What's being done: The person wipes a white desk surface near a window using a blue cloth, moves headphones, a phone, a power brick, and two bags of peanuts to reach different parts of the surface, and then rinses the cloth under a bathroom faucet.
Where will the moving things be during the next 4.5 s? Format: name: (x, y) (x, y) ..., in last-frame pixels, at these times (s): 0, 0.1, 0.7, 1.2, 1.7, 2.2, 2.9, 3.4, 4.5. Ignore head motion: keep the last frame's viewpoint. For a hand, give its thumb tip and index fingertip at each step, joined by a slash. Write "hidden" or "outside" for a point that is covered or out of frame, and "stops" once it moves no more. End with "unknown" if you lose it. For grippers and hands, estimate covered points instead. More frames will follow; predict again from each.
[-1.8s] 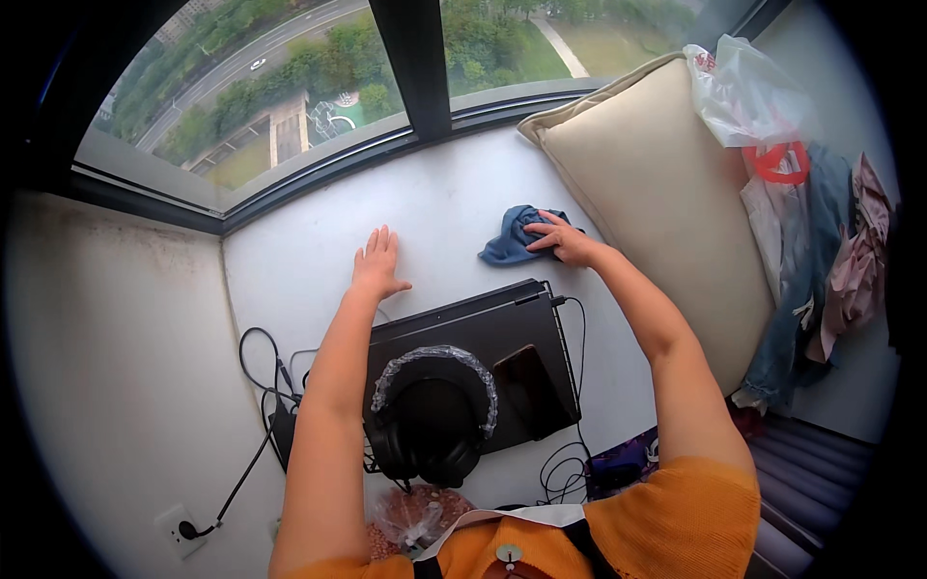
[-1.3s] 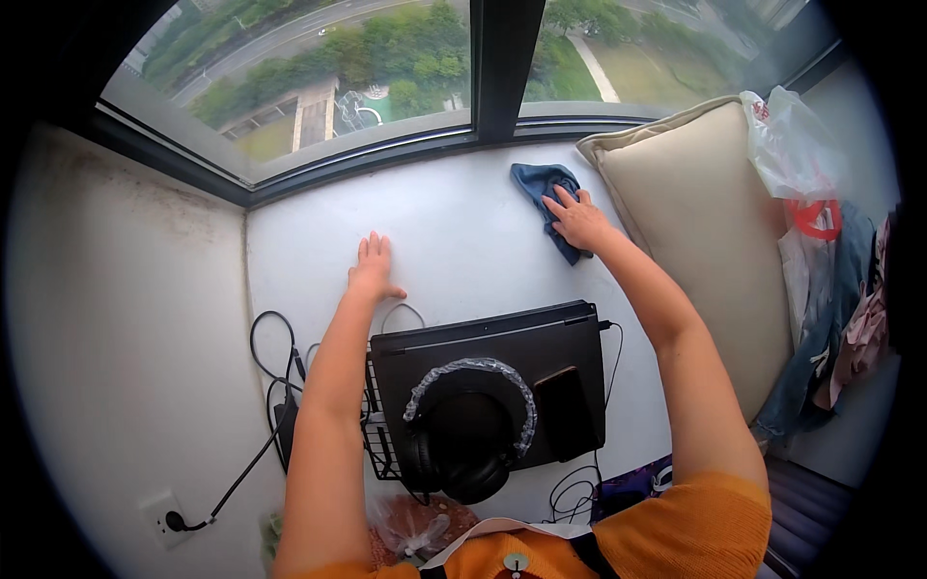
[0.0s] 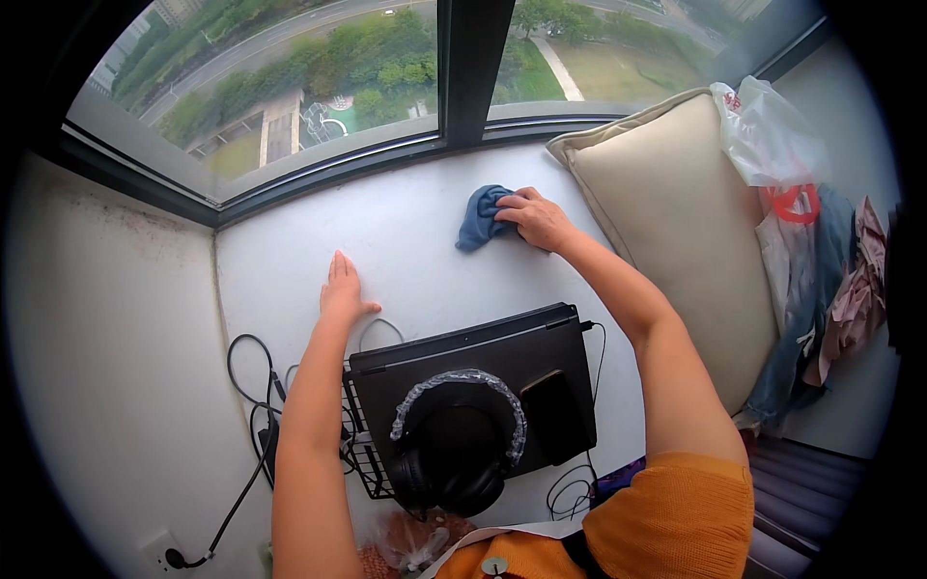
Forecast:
blue cloth: (485, 216) (522, 160) (518, 150) (548, 150) (515, 209) (480, 191) (454, 199) (398, 239) (373, 212)
right hand: (522, 221)/(500, 215) (542, 173)/(532, 155) (520, 162)/(511, 135) (552, 135)/(577, 123) (525, 206)/(519, 188) (482, 207)/(466, 180) (456, 204)/(448, 175) (418, 252)/(390, 238) (365, 214)/(362, 184)

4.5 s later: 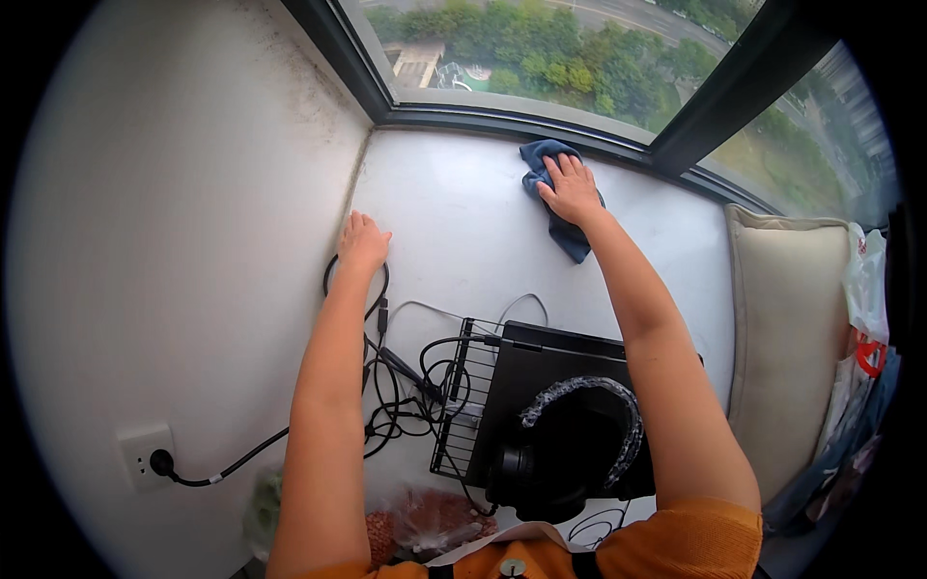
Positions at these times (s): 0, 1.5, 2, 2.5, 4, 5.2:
blue cloth: (550, 188) (543, 179) (585, 168) (450, 142) (642, 193) (394, 158)
left hand: (390, 237)/(365, 215) (359, 246)/(366, 223) (355, 248)/(365, 222) (356, 253)/(365, 225) (351, 251)/(362, 222) (341, 260)/(346, 254)
right hand: (542, 186)/(549, 157) (545, 178)/(544, 155) (587, 156)/(579, 138) (415, 140)/(402, 124) (656, 191)/(657, 165) (409, 179)/(394, 160)

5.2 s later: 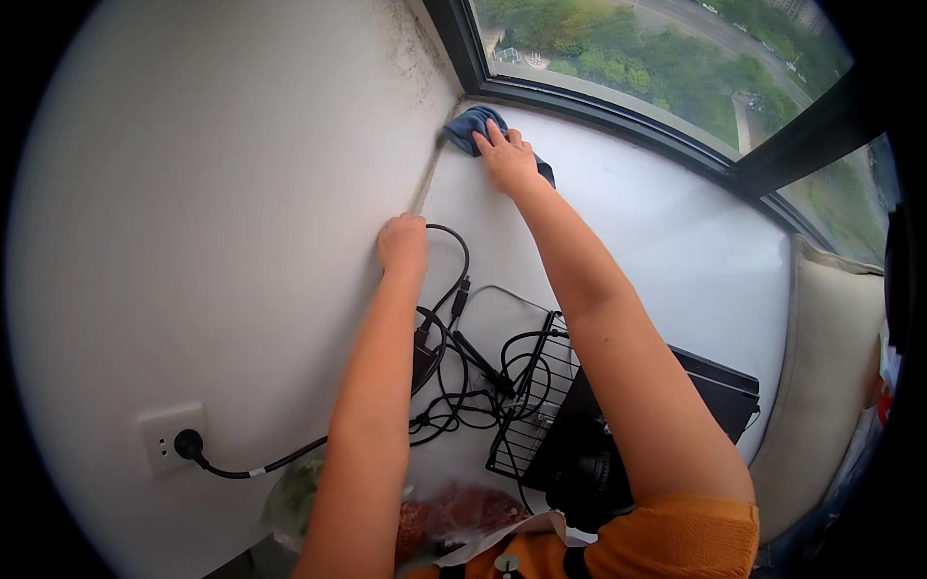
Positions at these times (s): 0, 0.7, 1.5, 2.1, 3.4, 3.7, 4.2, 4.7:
blue cloth: (478, 133) (425, 224) (525, 292) (636, 159) (689, 320) (730, 344) (687, 302) (679, 295)
left hand: (411, 234)/(416, 228) (381, 328)/(380, 312) (392, 338)/(395, 336) (421, 288)/(415, 272) (467, 288)/(469, 269) (485, 298)/(489, 280) (511, 283)/(513, 274) (532, 284)/(533, 282)
right hand: (492, 157)/(477, 135) (458, 242)/(427, 242) (570, 272)/(554, 286) (638, 179)/(630, 147) (707, 330)/(688, 338) (753, 339)/(734, 337) (696, 323)/(689, 297) (692, 318)/(688, 294)

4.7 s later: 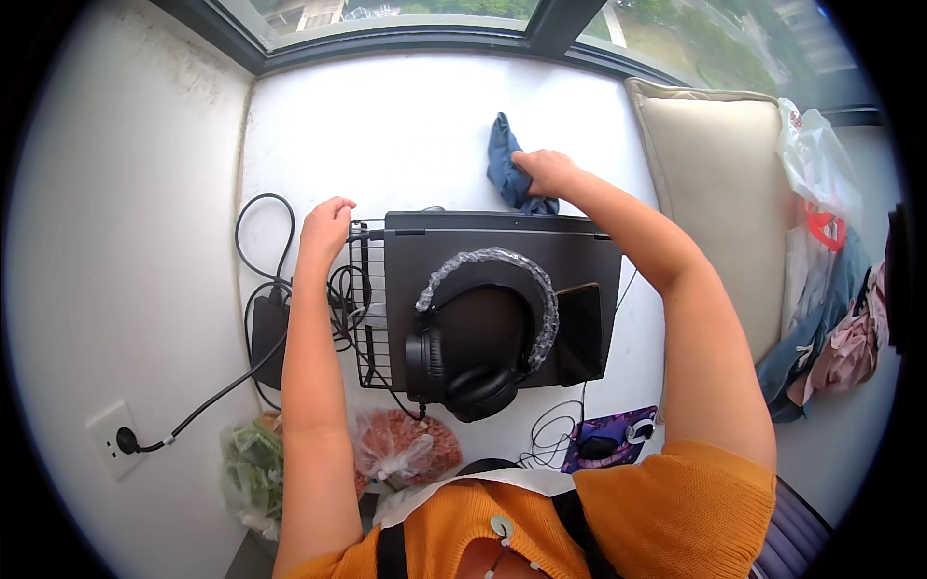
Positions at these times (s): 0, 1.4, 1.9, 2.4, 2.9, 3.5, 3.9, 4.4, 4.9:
blue cloth: (510, 171) (623, 151) (605, 196) (616, 308) (586, 375) (672, 245) (488, 135) (343, 172) (314, 192)
left hand: (346, 207)/(350, 205) (357, 194)/(351, 197) (346, 192)/(340, 200) (359, 255)/(350, 233) (356, 345)/(352, 325) (303, 310)/(299, 297) (280, 279)/(283, 268) (306, 379)/(305, 370) (290, 338)/(254, 325)
right hand: (532, 187)/(521, 167) (652, 153)/(636, 136) (621, 213)/(605, 202) (626, 323)/(614, 313) (608, 385)/(599, 381) (694, 245)/(684, 241) (509, 133)/(496, 119) (340, 164)/(342, 161) (327, 187)/(319, 179)

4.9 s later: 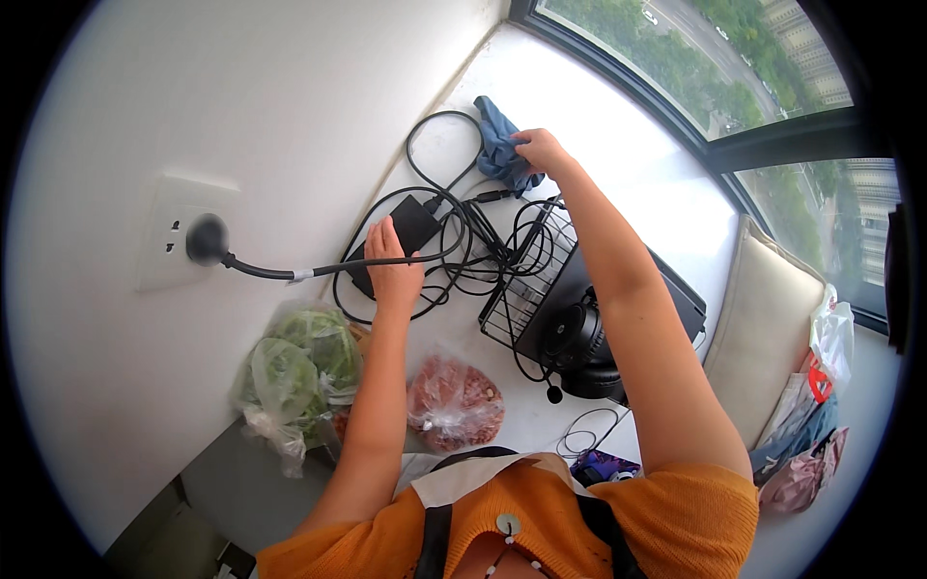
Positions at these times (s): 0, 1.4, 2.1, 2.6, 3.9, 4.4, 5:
blue cloth: (501, 145) (502, 126) (520, 202) (487, 135) (452, 243) (434, 250) (438, 297)
black power brick: (398, 240) (402, 251) (398, 259) (399, 261) (409, 215) (411, 198) (413, 209)
left hand: (412, 252)/(389, 219) (420, 266)/(384, 230) (418, 278)/(376, 240) (418, 280)/(377, 242) (427, 237)/(382, 190) (429, 215)/(388, 171) (425, 220)/(396, 186)
right hand: (519, 149)/(510, 138) (534, 142)/(510, 120) (545, 182)/(528, 196) (494, 150)/(497, 139) (392, 301)/(389, 264) (394, 287)/(393, 266) (418, 342)/(419, 327)

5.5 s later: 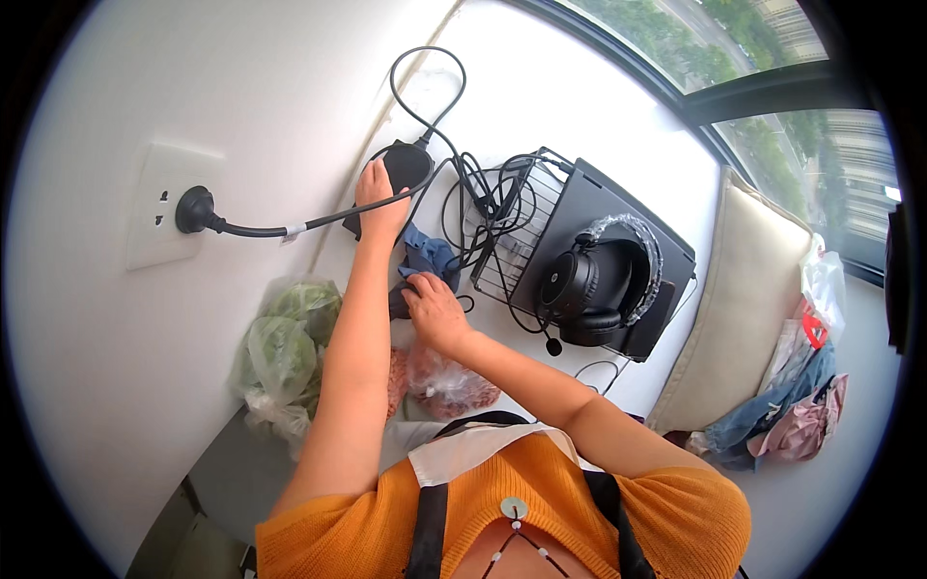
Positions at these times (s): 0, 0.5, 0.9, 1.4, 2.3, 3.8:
blue cloth: (427, 261) (435, 271) (438, 280) (458, 292) (485, 314) (485, 194)
tangled black cables: (485, 206) (485, 206) (485, 211) (478, 211) (478, 216) (426, 197)
left hand: (402, 182)/(381, 160) (453, 250)/(452, 231) (443, 237)/(445, 235) (433, 250)/(437, 241) (446, 268)/(441, 257) (396, 214)/(389, 202)
right hand: (416, 309)/(407, 289) (410, 304)/(396, 282) (439, 324)/(433, 317) (471, 322)/(463, 317) (504, 346)/(495, 339) (436, 194)/(455, 161)

